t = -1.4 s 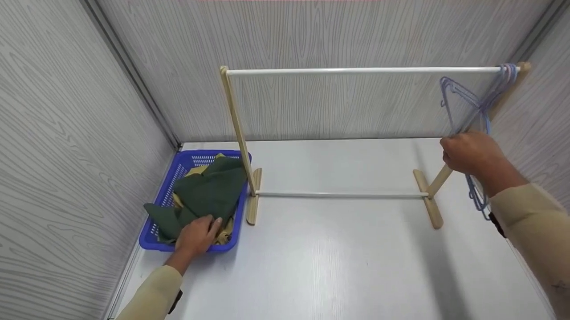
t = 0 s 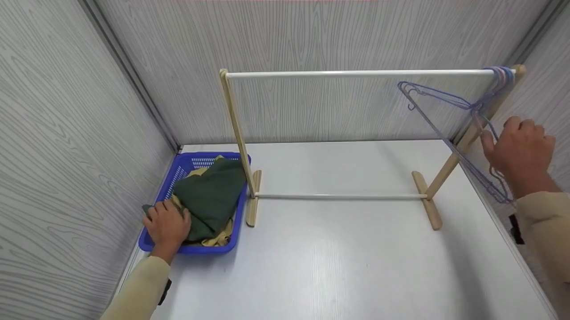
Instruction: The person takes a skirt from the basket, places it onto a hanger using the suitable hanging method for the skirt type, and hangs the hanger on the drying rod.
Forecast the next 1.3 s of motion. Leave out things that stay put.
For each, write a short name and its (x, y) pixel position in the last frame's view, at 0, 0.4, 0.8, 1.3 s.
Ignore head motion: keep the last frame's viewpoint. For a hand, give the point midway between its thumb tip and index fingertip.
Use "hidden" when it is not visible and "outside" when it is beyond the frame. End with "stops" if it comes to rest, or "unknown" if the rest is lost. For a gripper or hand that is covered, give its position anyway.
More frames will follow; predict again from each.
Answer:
left hand: (174, 204) (164, 204) (161, 210) (164, 188)
right hand: (496, 131) (472, 142) (474, 141) (478, 138)

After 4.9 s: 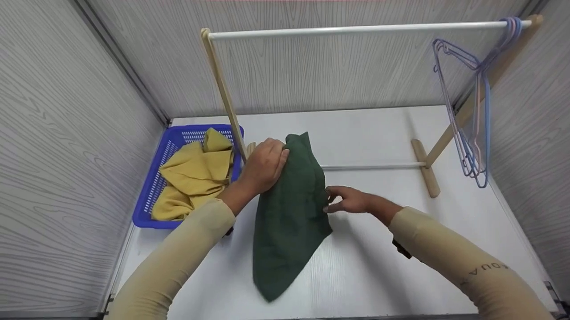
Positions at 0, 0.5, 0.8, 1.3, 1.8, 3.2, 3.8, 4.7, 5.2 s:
dark green skirt: (290, 213) (287, 198) (288, 200) (301, 196) (314, 215) (317, 214) (315, 211) (315, 201) (316, 201)
left hand: (281, 147) (277, 144) (268, 146) (255, 145) (303, 159) (303, 166) (298, 166) (288, 161) (280, 163)
right hand: (320, 201) (308, 170) (310, 169) (320, 158) (310, 175) (316, 167) (319, 165) (350, 155) (354, 162)

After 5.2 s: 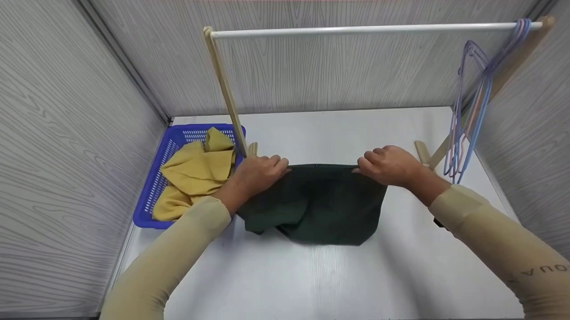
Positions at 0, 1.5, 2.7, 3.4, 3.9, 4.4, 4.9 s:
dark green skirt: (318, 204) (319, 210) (319, 210) (320, 209) (322, 206) (327, 206) (337, 201)
left hand: (282, 164) (307, 169) (306, 169) (302, 172) (296, 173) (296, 174) (280, 173)
right hand: (357, 164) (334, 173) (321, 162) (328, 162) (341, 155) (353, 154) (381, 148)

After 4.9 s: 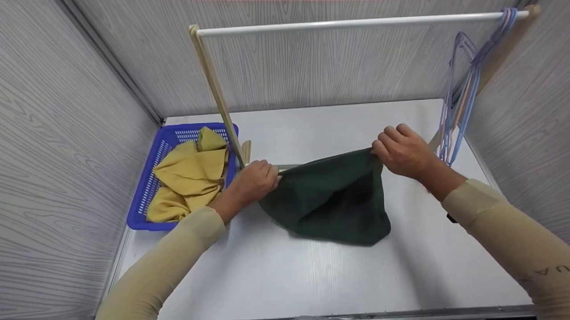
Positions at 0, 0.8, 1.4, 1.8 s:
dark green skirt: (330, 196) (339, 190) (337, 183) (329, 182)
left hand: (273, 171) (266, 160) (248, 145) (235, 137)
right hand: (372, 142) (399, 137) (407, 130) (400, 135)

